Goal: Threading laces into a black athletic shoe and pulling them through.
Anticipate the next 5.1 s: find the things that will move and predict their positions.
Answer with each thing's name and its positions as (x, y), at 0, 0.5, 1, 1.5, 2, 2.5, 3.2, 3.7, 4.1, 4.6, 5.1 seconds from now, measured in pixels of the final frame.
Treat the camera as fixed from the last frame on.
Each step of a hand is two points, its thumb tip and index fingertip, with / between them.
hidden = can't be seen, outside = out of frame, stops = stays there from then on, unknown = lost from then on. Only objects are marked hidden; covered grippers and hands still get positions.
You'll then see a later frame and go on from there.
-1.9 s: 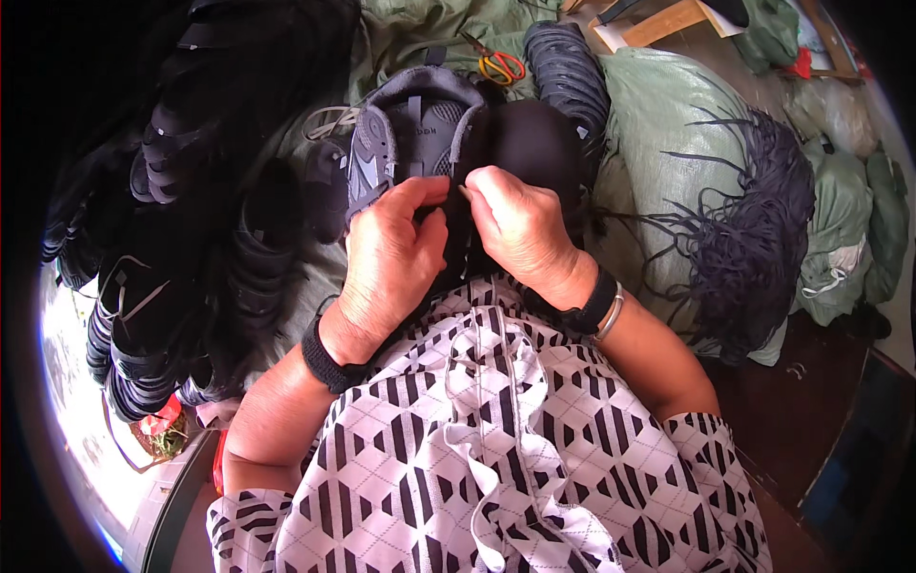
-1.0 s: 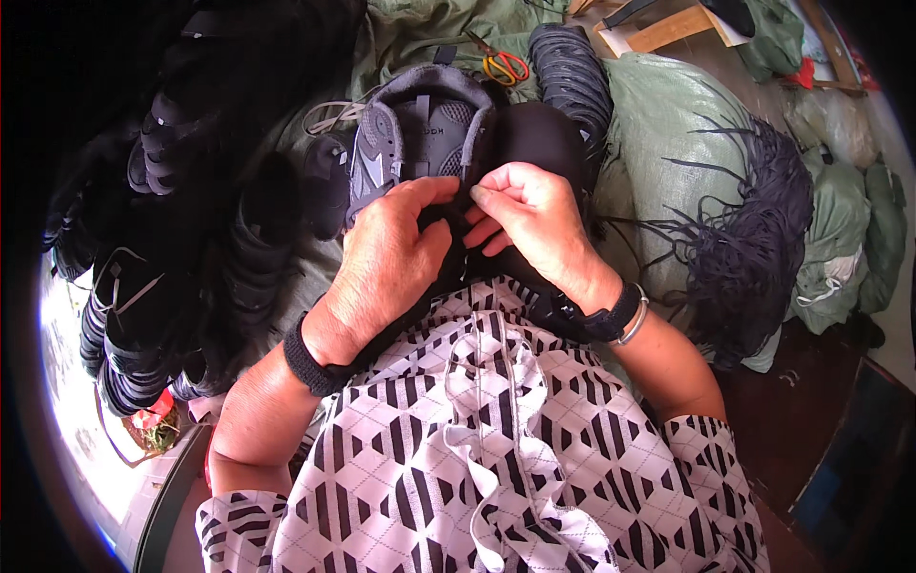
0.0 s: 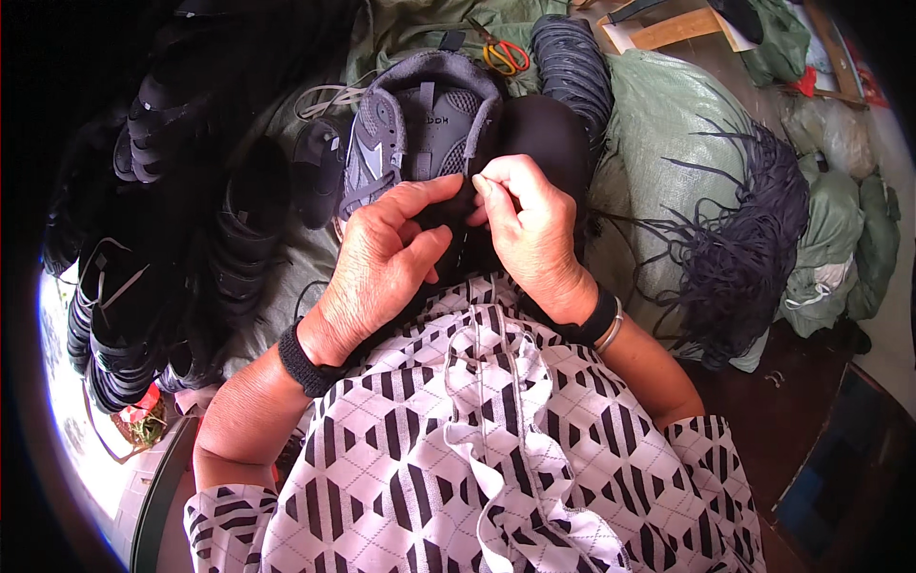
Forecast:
black and grey athletic shoe upper: (421, 155) (420, 154) (420, 168) (429, 170) (424, 146) (397, 157) (361, 172) (355, 162) (358, 163) (298, 191) (275, 231)
dark grey shoelace: (469, 179) (465, 176) (503, 210) (522, 209) (496, 190) (437, 185) (412, 178) (390, 178) (385, 187) (508, 229) hidden
left hand: (442, 236)/(454, 187) (436, 250)/(453, 184) (442, 272)/(480, 202) (462, 284)/(491, 212) (469, 196)/(462, 175) (415, 190)/(419, 185) (379, 199)/(382, 190) (371, 202)/(375, 181) (367, 194)/(363, 191) (287, 259)/(277, 256) (274, 266)/(253, 261)
right hand: (478, 182)/(485, 181) (478, 178)/(482, 181) (500, 197)/(496, 209) (506, 194)/(501, 201) (490, 182)/(494, 178) (457, 184)/(467, 181) (412, 191)/(423, 186) (395, 198)/(397, 186) (407, 193)/(412, 184) (538, 95)/(539, 100) (496, 67)/(497, 59)

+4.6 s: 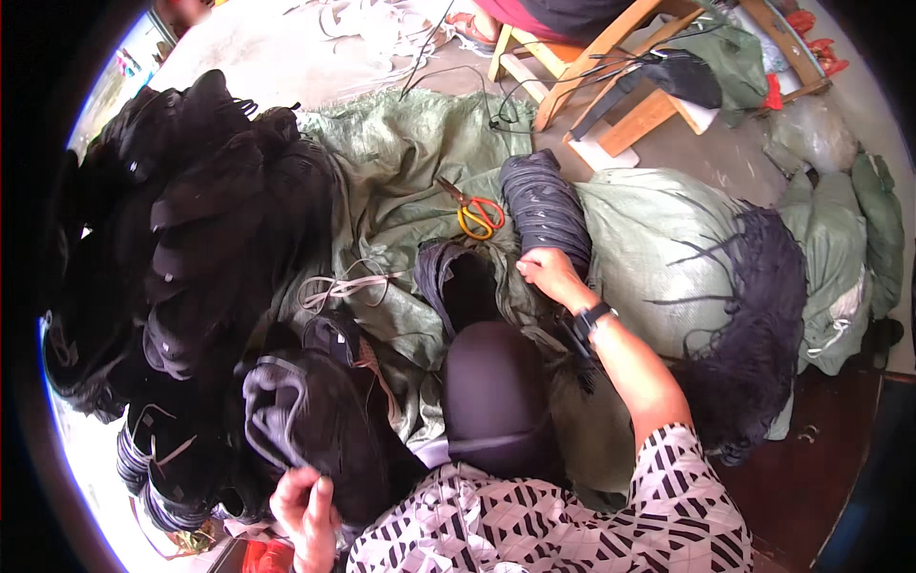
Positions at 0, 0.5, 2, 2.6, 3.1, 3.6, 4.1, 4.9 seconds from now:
black and grey athletic shoe upper: (318, 427) (307, 451) (348, 416) (344, 416) (346, 422) stops
scissors with red and yellow handles: (474, 211) (471, 212) (465, 502) (466, 499) (449, 499) (457, 498) (458, 515) (438, 511)
left hand: (321, 482)/(313, 477) (313, 485)/(296, 477) (362, 439)/(365, 424) (368, 446)/(369, 429) (365, 461)/(365, 434) (366, 468)/(364, 434) (371, 468)/(374, 435) (366, 474)/(370, 436)
right hand: (517, 265)/(520, 266) (480, 220)/(480, 210) (474, 495)/(467, 486) (461, 505)/(460, 463) (434, 501)/(461, 472) (458, 426)/(434, 490) (453, 468)/(454, 497) (417, 489)/(458, 492)

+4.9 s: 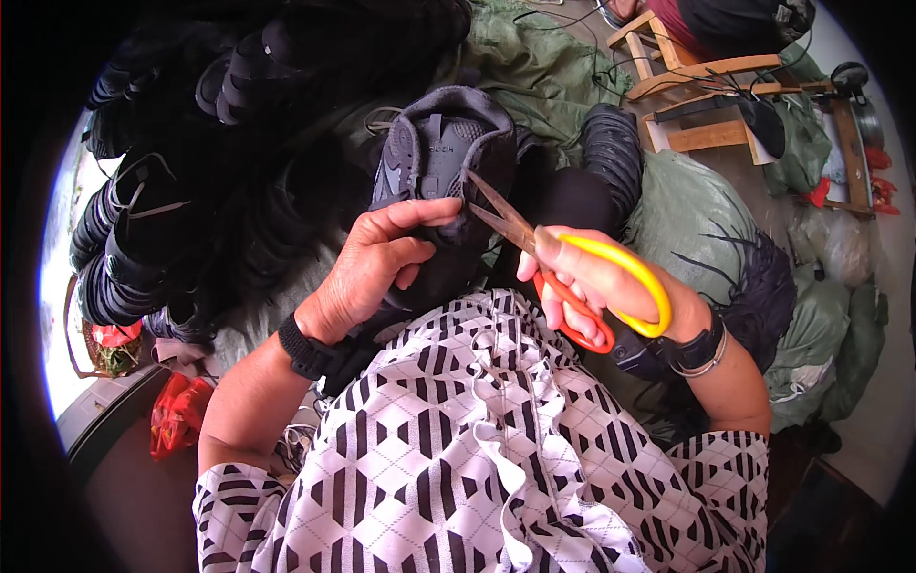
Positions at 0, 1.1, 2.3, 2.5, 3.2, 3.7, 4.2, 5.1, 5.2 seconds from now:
black and grey athletic shoe upper: (441, 189) (440, 193) (418, 193) (399, 190) (386, 196) (421, 194) (454, 201) (461, 192) (457, 191)
scissors with red and yellow handles: (561, 261) (563, 291) (576, 167) (561, 144) (565, 157) (575, 168) stops
dark grey shoelace: hidden (544, 260) (544, 260) (544, 260) (544, 260) (553, 258) (629, 255) (558, 290) (558, 290)
left hand: (425, 249)/(456, 208) (437, 268)/(476, 230) (380, 271)/(404, 238) (372, 274)/(390, 244) (356, 269)/(377, 246) (379, 246)/(401, 223) (430, 225)/(451, 210) (452, 234)/(474, 212) (447, 231)/(469, 211)
right hand: (539, 237)/(545, 280) (537, 312)/(531, 285) (573, 175)/(580, 157) (556, 154)/(561, 139) (552, 170)/(552, 168) (577, 236)/(568, 263) (658, 277)/(659, 262) (720, 309)/(724, 286) (663, 284)/(662, 259)

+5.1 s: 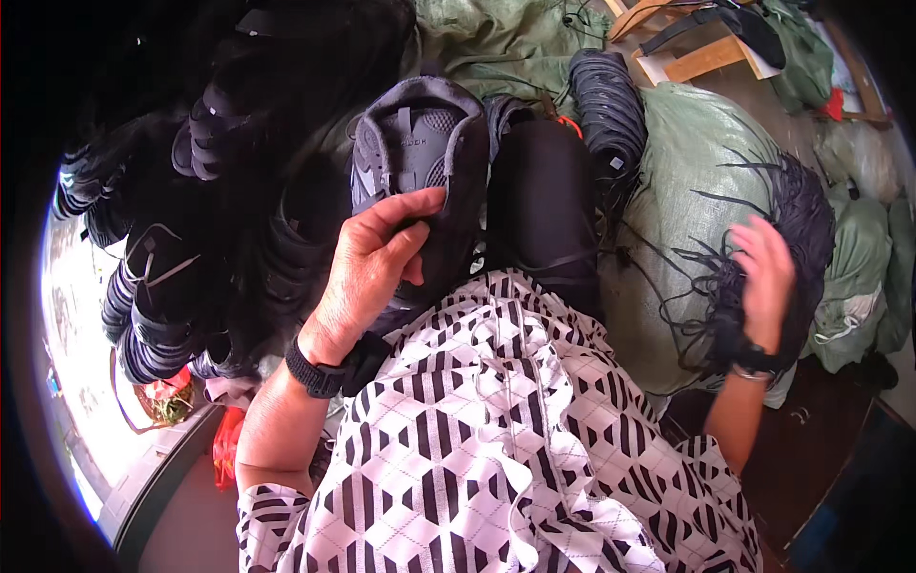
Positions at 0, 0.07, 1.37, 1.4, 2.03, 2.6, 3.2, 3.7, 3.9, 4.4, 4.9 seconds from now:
dark grey shoelace: (544, 266) (544, 266) (534, 243) (527, 243) (457, 207) (450, 200) (446, 210) (443, 201) stops
right hand: (754, 244)/(753, 217) (677, 227)/(671, 199) (667, 199)/(668, 183) (596, 186)/(594, 176) (474, 202)/(476, 198) (462, 198)/(472, 191) (461, 207)/(465, 201) (456, 204)/(465, 199) (455, 195)/(455, 192) (456, 199)/(465, 201) (453, 198)/(459, 192)

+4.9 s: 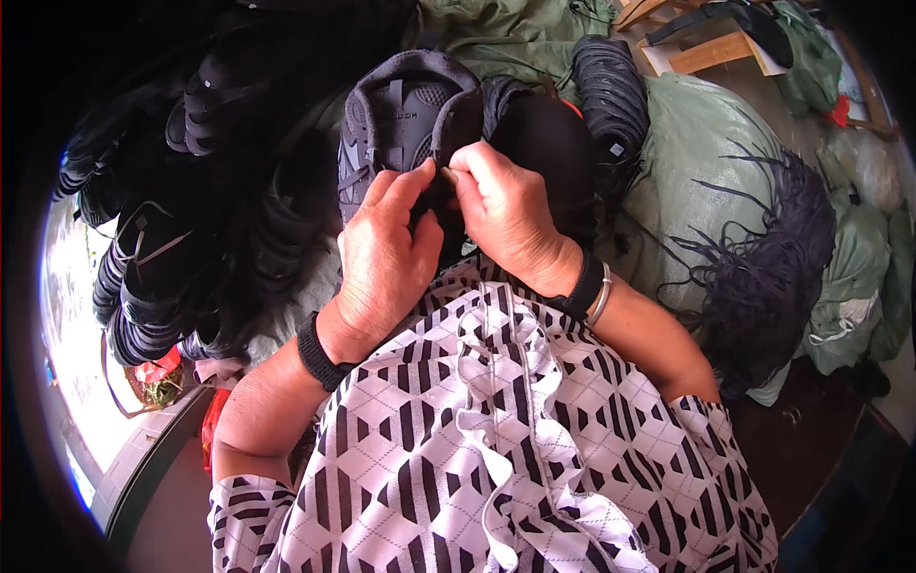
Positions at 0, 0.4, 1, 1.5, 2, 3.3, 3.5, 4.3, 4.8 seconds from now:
black and grey athletic shoe upper: (409, 150) (410, 153) (404, 153) (404, 153) (405, 151) (442, 165) (454, 166) (459, 165) (438, 150)
dark grey shoelace: (441, 172) (437, 169) (432, 169) (433, 168) (437, 172) (530, 213) (538, 221) (541, 227) (521, 215)
left hand: (419, 218)/(431, 173) (411, 211)/(422, 168) (413, 213)/(423, 165) (410, 213)/(425, 166) (408, 232)/(416, 181) (467, 262)/(499, 199) (480, 261)/(512, 210) (486, 266)/(513, 216) (452, 257)/(459, 177)
right hand: (453, 171)/(461, 165) (448, 171)/(457, 169) (445, 188)/(449, 183) (439, 169)/(445, 174) (446, 170)/(454, 177) (512, 160)/(518, 189) (535, 177)/(529, 195) (523, 181)/(530, 201) (515, 176)/(505, 184)

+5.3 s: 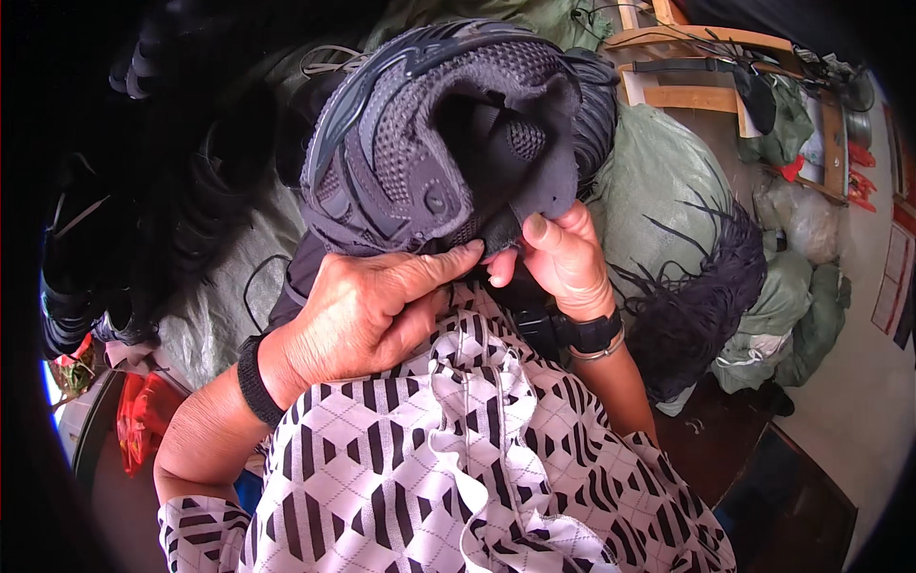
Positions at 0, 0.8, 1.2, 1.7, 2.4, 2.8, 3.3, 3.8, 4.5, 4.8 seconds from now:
black and grey athletic shoe upper: (437, 160) (429, 158) (423, 144) (447, 137) (446, 142) (449, 125) (442, 133) (429, 131) stops
dark grey shoelace: (498, 251) (504, 234) (482, 216) (480, 196) (466, 193) (469, 168) hidden hidden hidden hidden
left hand: (425, 295)/(471, 249) (435, 259)/(461, 204) (454, 214)/(457, 191) (464, 202)/(462, 170) (453, 196)/(453, 174) (465, 189)/(469, 165) (494, 196)/(472, 176) (483, 191)/(461, 169) (483, 195)/(460, 177) (476, 191)/(460, 166)
right hand: (529, 219)/(505, 222) (508, 186)/(491, 210) (480, 171)/(477, 201) (486, 202)/(480, 203) (472, 197)/(481, 198) (476, 172)/(481, 177) (486, 187)/(480, 189) (486, 189)/(477, 187) (487, 196)/(480, 194) (475, 203)/(476, 193)

